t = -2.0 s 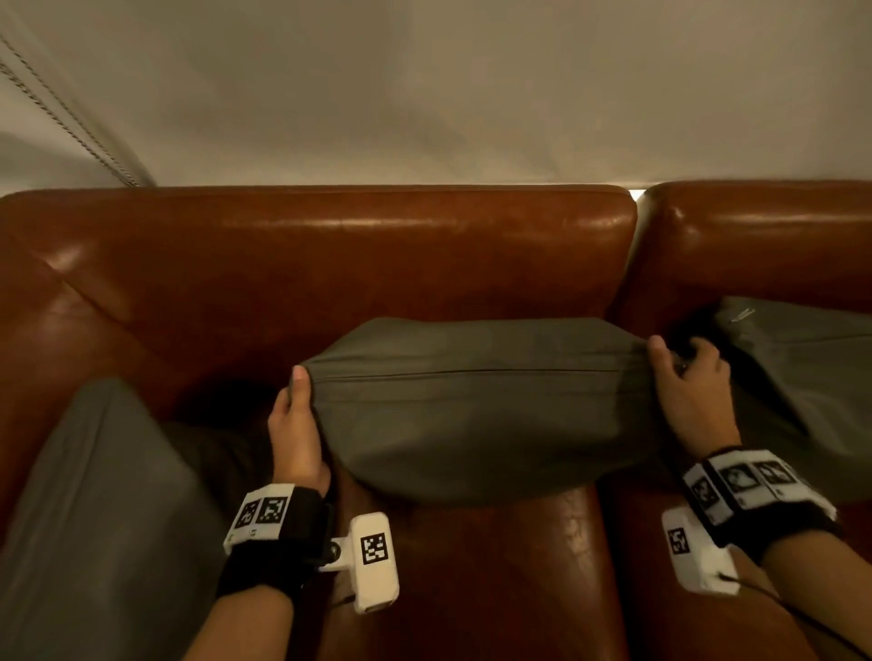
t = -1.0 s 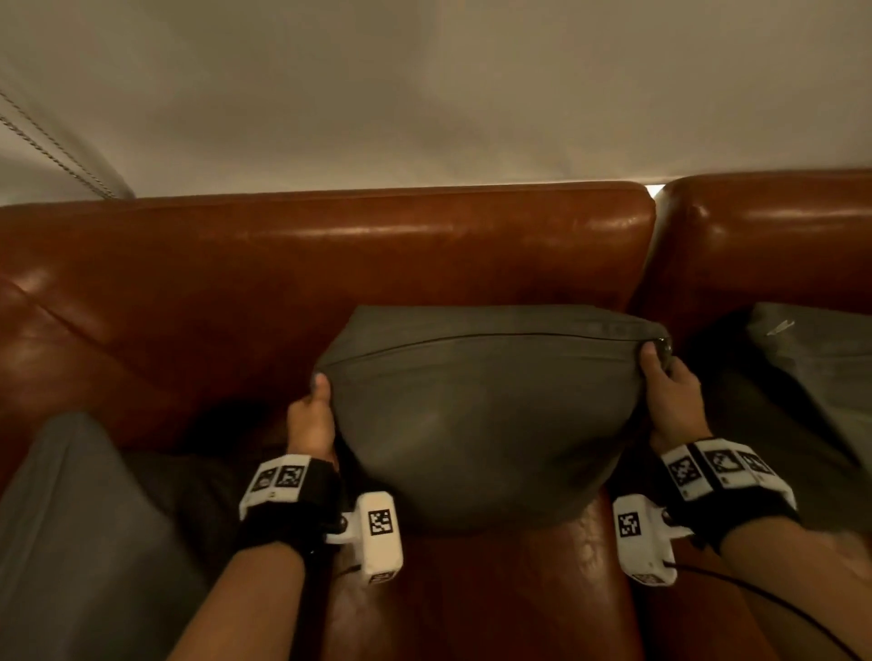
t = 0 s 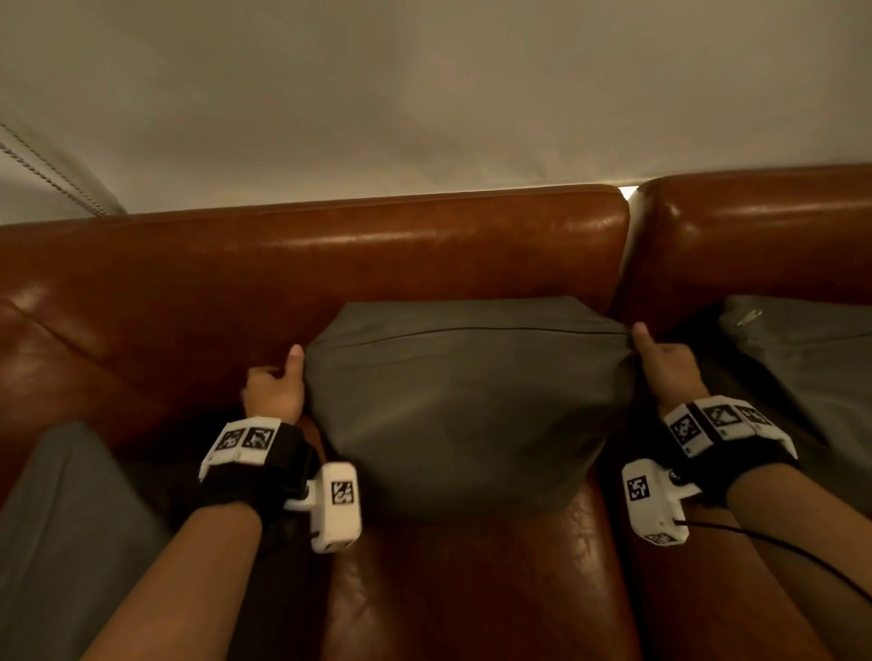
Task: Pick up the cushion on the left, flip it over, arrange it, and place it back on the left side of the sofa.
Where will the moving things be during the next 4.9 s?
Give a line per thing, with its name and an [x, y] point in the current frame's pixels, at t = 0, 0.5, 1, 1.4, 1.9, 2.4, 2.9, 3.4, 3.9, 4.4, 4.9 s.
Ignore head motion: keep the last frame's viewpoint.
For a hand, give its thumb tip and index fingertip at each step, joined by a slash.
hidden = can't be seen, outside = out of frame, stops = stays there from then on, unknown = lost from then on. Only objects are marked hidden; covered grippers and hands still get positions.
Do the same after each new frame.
gray zippered cushion: [470, 403] [457, 408] [446, 402] [423, 408] stops
gray zippered cushion: [811, 388] [811, 388] [811, 388] [811, 388] outside outside outside outside outside outside outside
left hand: [292, 346]/[287, 373] [308, 364]/[282, 365] [276, 360]/[256, 373] [682, 437]/[649, 424] [799, 413]/[727, 384] [782, 391]/[713, 395] [823, 411]/[798, 376] [807, 408]/[760, 365] [730, 341]/[684, 347] [768, 380]/[697, 376] [737, 401]/[687, 391]
right hand: [638, 323]/[641, 350] [638, 333]/[662, 332] [667, 329]/[651, 345] [864, 461]/[851, 467] outside outside [849, 389]/[846, 349] [854, 346]/[835, 314] [794, 361]/[769, 329] outside outside

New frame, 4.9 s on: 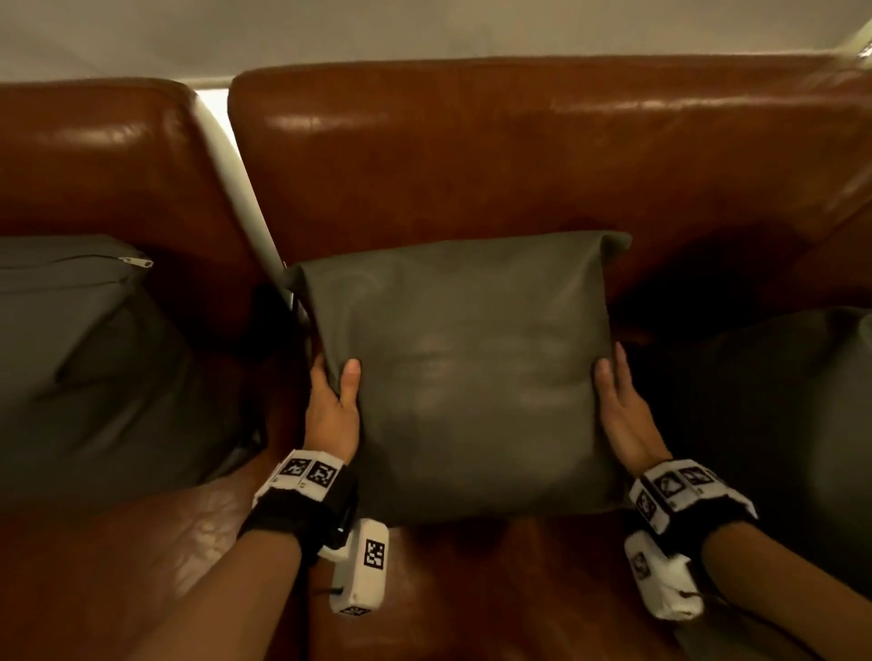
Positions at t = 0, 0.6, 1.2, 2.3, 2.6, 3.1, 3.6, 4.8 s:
gray zippered cushion: [474, 379] [473, 355] [486, 341] [468, 353] [461, 357] [472, 337] [473, 349] [466, 354]
left hand: [350, 360]/[327, 348] [334, 374]/[321, 335] [255, 279]/[281, 278] [239, 272]/[264, 295] [179, 276]/[215, 318] [200, 223]/[230, 231] [248, 252]/[280, 269] [274, 296]/[282, 328]
right hand: [598, 355]/[614, 338] [632, 348]/[612, 327] [684, 266]/[664, 269] [683, 276]/[668, 306] [718, 244]/[720, 271] [768, 186]/[714, 223] [692, 243]/[664, 259] [629, 279]/[607, 292]

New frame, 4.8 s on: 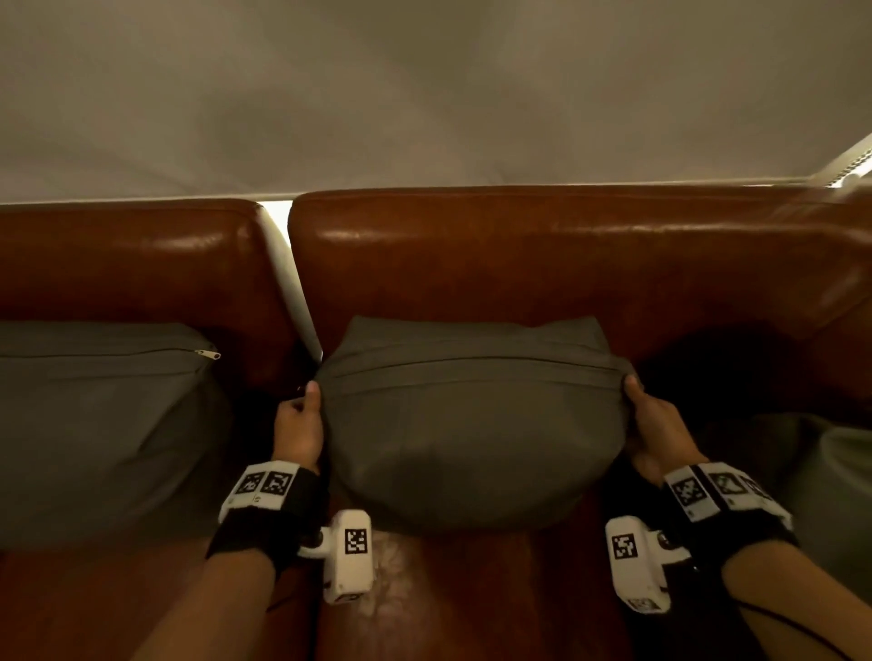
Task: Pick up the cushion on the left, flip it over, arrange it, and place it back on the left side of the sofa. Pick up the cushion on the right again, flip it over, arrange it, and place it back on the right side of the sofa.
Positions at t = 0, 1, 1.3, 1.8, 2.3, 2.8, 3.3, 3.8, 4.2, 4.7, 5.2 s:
gray zippered cushion: [474, 423] [562, 455] stops
gray zippered cushion: [811, 491] [811, 491] [811, 491] outside outside outside [801, 651] outside outside outside outside
left hand: [311, 376]/[314, 398] [580, 537]/[568, 519] [813, 620]/[850, 568] outside [859, 525]/[791, 400] [856, 489]/[771, 450] [819, 485]/[801, 485] outside outside/[864, 465] outside outside
right hand: [620, 375]/[602, 382] [704, 617]/[679, 605] outside outside outside outside outside outside [790, 548]/[837, 521] outside outside

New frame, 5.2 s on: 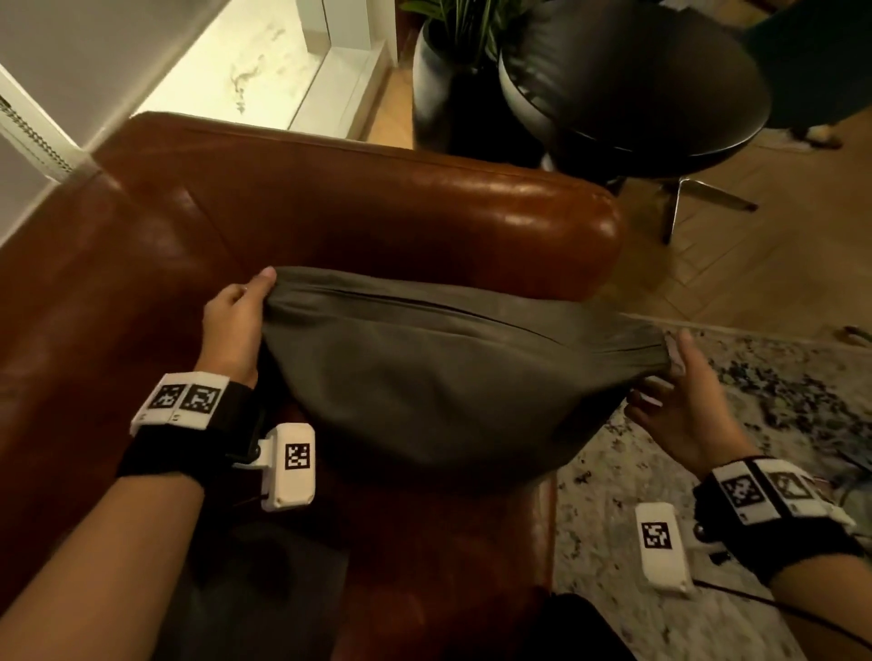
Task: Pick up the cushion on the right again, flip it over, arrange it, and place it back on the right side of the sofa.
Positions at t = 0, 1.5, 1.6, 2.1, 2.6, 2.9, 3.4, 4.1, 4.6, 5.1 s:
gray zippered cushion: [452, 375] [465, 389] [452, 389] [450, 394] [452, 381] [452, 380] [446, 382] [439, 374] [428, 368] [433, 369]
left hand: [278, 267]/[280, 288] [259, 296]/[264, 330] [254, 301]/[253, 337] [258, 291]/[278, 340] [264, 300]/[282, 330] [260, 294]/[288, 331] [291, 252]/[278, 280] [282, 268]/[261, 263] [280, 285]/[232, 264] [306, 297]/[296, 264]
right hand: [661, 329]/[625, 351] [684, 335]/[675, 372] [680, 338]/[677, 379] [648, 355]/[624, 369] [633, 365]/[610, 365] [639, 342]/[604, 352] [625, 326]/[618, 342] [633, 311]/[610, 327] [617, 310]/[642, 298] [561, 332]/[578, 305]

